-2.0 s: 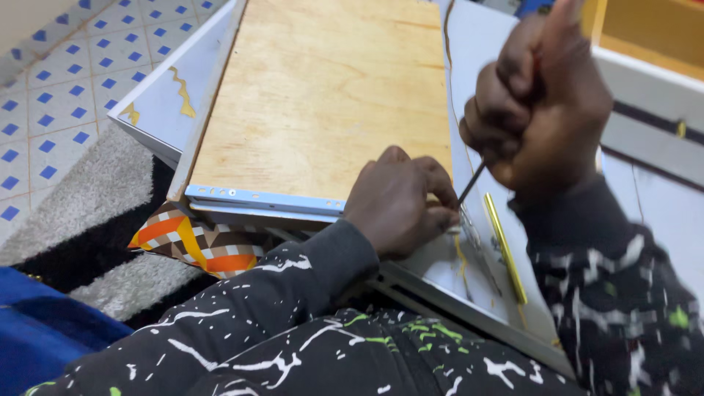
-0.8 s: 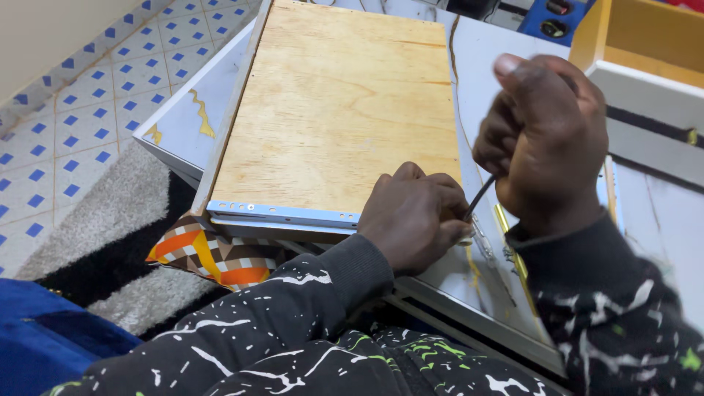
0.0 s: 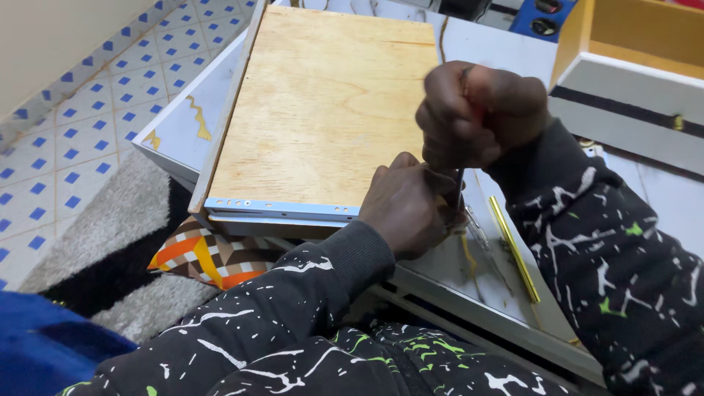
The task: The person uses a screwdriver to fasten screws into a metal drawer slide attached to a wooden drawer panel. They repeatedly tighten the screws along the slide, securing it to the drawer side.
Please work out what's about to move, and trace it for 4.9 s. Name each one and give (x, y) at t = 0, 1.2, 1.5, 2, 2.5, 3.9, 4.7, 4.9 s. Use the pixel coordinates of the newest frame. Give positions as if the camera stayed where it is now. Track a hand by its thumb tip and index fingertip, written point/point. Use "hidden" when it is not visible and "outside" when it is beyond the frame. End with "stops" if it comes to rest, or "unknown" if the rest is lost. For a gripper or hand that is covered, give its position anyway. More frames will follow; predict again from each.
red-handled screwdriver: (461, 171) (469, 164) (495, 164) (499, 154) (494, 171) (502, 169) (495, 176) (486, 183)
left hand: (463, 220)/(450, 210) (464, 221)/(455, 210) (464, 226)/(453, 221) (482, 183)/(487, 187) (484, 189)/(489, 200) (454, 233)/(443, 216) (455, 231)/(442, 221) (451, 239)/(443, 221)
right hand: (492, 68)/(472, 123) (502, 17)/(502, 97) (599, 2)/(545, 92) (537, 45)/(508, 106) (593, 33)/(544, 107) (537, 60)/(544, 52) (543, 82)/(530, 92) (533, 67)/(518, 67)

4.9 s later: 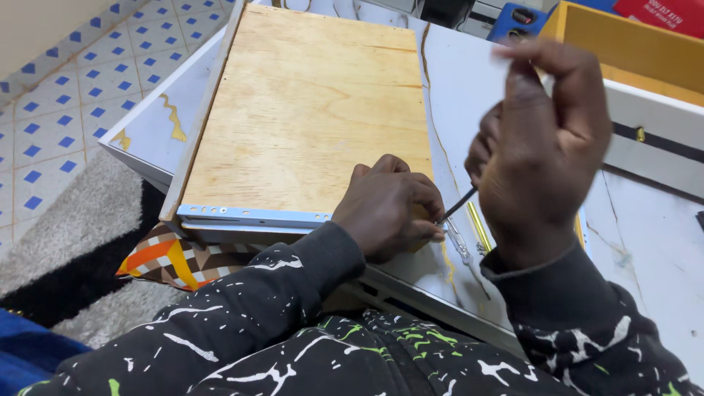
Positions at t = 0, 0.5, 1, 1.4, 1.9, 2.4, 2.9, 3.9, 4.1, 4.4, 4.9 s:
red-handled screwdriver: (475, 188) (466, 182) (478, 179) (453, 177) (465, 179) (478, 166) (470, 169) (457, 167) (473, 165) (486, 168) (459, 170)
right hand: (520, 75)/(506, 75) (532, 56)/(497, 123) (563, 43)/(524, 100) (490, 46)/(480, 128) (551, 25)/(512, 113) (570, 46)/(531, 111) (522, 26)/(511, 97) (485, 47)/(498, 108) (530, 23)/(517, 99) (585, 16)/(539, 87) (501, 46)/(501, 103)

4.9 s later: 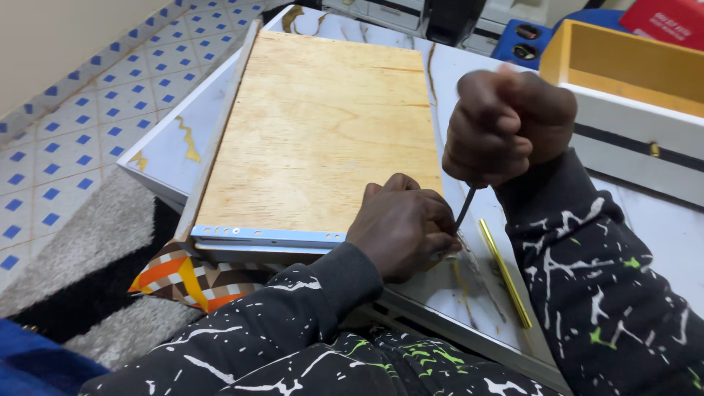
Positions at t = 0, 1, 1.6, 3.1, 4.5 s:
red-handled screwdriver: (473, 189) (509, 192) (500, 212) (518, 188) (500, 198)
left hand: (457, 250)/(446, 242) (453, 262)/(441, 237) (453, 256)/(441, 242) (522, 209)/(506, 217) (441, 245)/(435, 222)
right hand: (514, 68)/(515, 123) (575, 106)/(530, 97) (590, 131)/(553, 136) (524, 160)/(519, 138) (511, 195)/(494, 170)

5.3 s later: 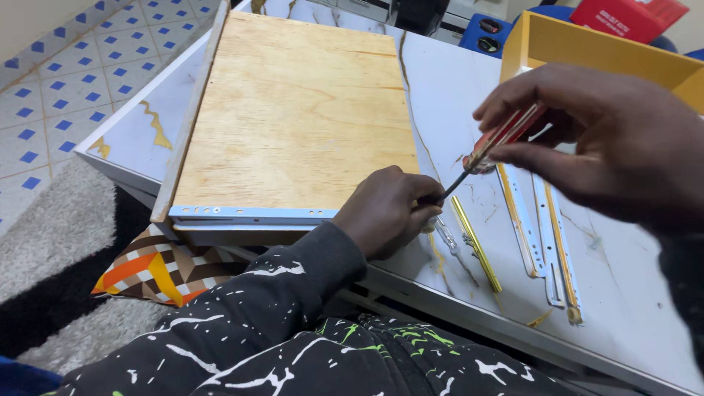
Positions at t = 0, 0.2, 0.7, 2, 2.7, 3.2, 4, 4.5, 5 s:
red-handled screwdriver: (481, 158) (487, 164) (483, 173) (502, 172) (490, 156) (478, 181) (490, 172) (482, 158) (477, 165)
left hand: (440, 209)/(439, 200) (438, 215)/(439, 205) (433, 220)/(432, 203) (465, 199)/(459, 206) (438, 219)/(425, 213) (435, 228)/(431, 220) (438, 226)/(432, 217) (468, 191)/(465, 197) (459, 196)/(465, 206)
right hand: (499, 153)/(491, 115) (509, 147)/(509, 130) (509, 155)/(491, 131) (496, 153)/(529, 139) (483, 148)/(506, 125) (479, 121)/(507, 136) (474, 143)/(525, 147) (469, 115)/(498, 121) (474, 112)/(516, 123)

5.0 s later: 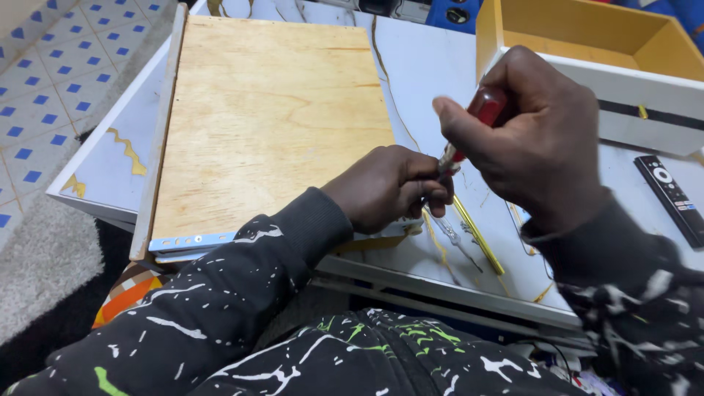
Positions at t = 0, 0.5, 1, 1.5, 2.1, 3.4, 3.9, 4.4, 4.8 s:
red-handled screwdriver: (453, 155) (447, 170) (470, 163) (465, 150) (451, 164) (445, 165) (478, 175) (480, 153) (442, 159)
left hand: (442, 185)/(450, 193) (419, 210)/(424, 182) (411, 217)/(402, 202) (413, 222)/(402, 198) (417, 220)/(403, 204) (416, 227)/(403, 208) stops
right hand: (444, 104)/(486, 110) (505, 33)/(496, 119) (574, 40)/(519, 106) (502, 66)/(468, 71) (522, 66)/(500, 121) (479, 47)/(489, 121) (556, 79)/(518, 124) (568, 43)/(509, 87) (480, 33)/(483, 109)

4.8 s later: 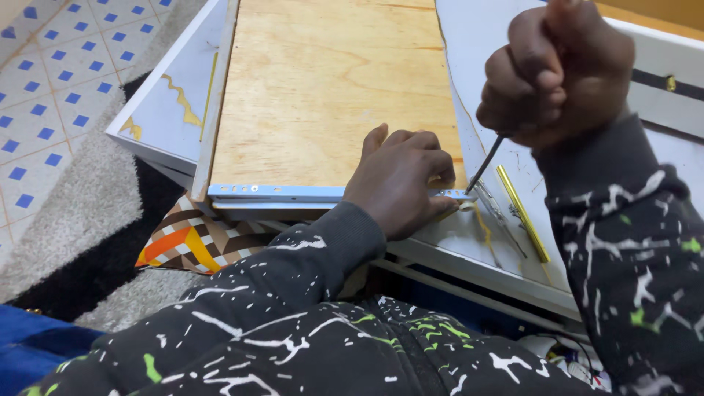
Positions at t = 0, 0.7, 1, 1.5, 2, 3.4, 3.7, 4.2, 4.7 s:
red-handled screwdriver: (500, 137) (529, 150) (535, 149) (501, 145) (519, 150) (510, 143) (511, 151) (480, 145) (521, 160)
left hand: (453, 207)/(442, 184) (448, 206)/(439, 185) (451, 212)/(440, 188) (451, 207)/(440, 182) (448, 207)/(437, 184) (467, 191)/(466, 184) (459, 192)/(464, 189) (455, 193)/(461, 175) (437, 206)/(436, 174)
right hand: outside/(560, 83) (662, 69)/(588, 127) (677, 51)/(598, 97) outside/(570, 90) (654, 16)/(592, 109) outside/(581, 80) outside/(581, 82) outside/(538, 90) (677, 62)/(589, 123)

